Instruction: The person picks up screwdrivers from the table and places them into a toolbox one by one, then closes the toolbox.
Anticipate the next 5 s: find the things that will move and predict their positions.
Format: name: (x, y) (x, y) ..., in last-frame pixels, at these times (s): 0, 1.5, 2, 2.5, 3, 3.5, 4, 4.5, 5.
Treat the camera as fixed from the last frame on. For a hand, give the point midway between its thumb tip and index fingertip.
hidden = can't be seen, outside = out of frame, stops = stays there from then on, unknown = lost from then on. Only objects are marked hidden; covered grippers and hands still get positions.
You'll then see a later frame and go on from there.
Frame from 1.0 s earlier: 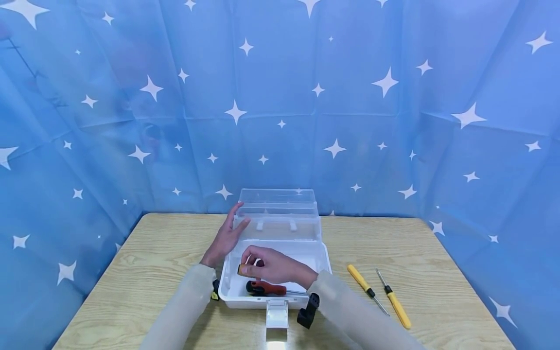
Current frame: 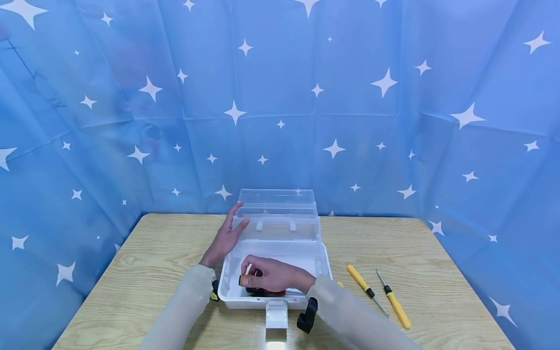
orange-handled screwdriver: (248, 282) (251, 286) (251, 287) (252, 290) (253, 290) (259, 292) stops
right hand: (249, 279) (253, 284) (253, 287) (252, 288) (252, 286) (255, 282) (258, 283) (267, 282) (278, 277)

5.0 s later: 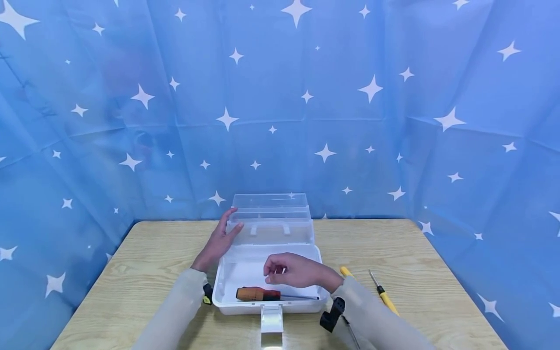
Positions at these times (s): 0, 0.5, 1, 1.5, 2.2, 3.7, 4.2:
right hand: (272, 280) (292, 270) (315, 260) (342, 248) (371, 255) (389, 279) (385, 282)

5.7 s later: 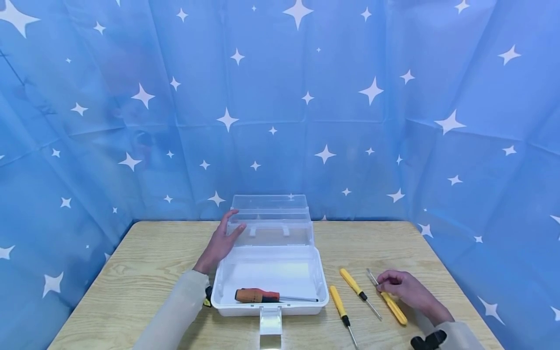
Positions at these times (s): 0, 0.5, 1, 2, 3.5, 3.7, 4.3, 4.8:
yellow-handled screwdriver: (387, 297) (389, 291) (391, 285) (383, 271) (368, 253) (363, 250) (351, 244) (340, 238)
right hand: (384, 286) (386, 280) (389, 272) (379, 258) (364, 245) (360, 242) (347, 236) (336, 231)

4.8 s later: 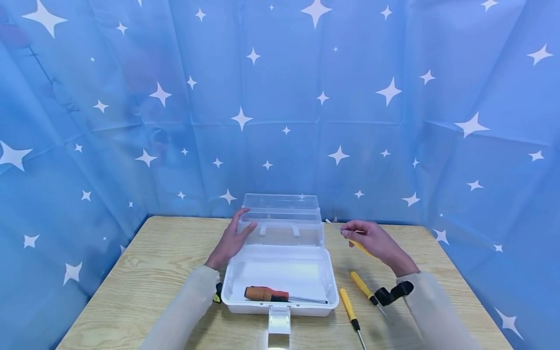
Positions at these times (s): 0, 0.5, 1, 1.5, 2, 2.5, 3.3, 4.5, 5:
yellow-handled screwdriver: (352, 241) (341, 232) (326, 221) (316, 216) (306, 215) (297, 213) (290, 216) stops
right hand: (349, 234) (339, 226) (326, 214) (316, 211) (304, 212) (295, 213) (290, 216) stops

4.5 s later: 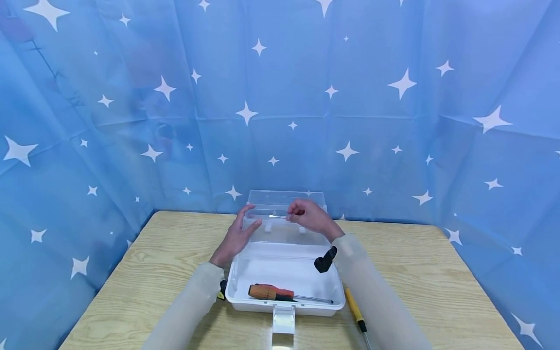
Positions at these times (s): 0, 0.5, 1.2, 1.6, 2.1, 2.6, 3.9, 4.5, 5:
right hand: (294, 218) (294, 218) (295, 217) (296, 215) (297, 214) (300, 210) (322, 209) (337, 214) (348, 219)

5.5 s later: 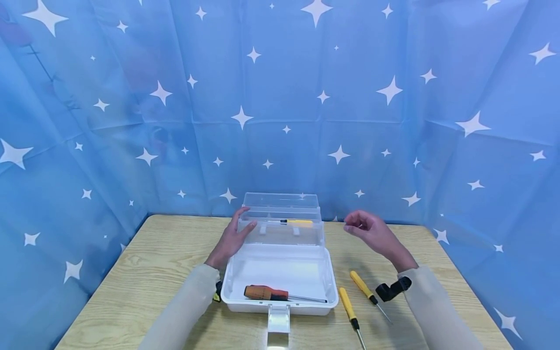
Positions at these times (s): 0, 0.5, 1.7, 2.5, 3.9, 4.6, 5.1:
right hand: (352, 228) (360, 239) (372, 262) (368, 273) (365, 281) (366, 279) (368, 277)

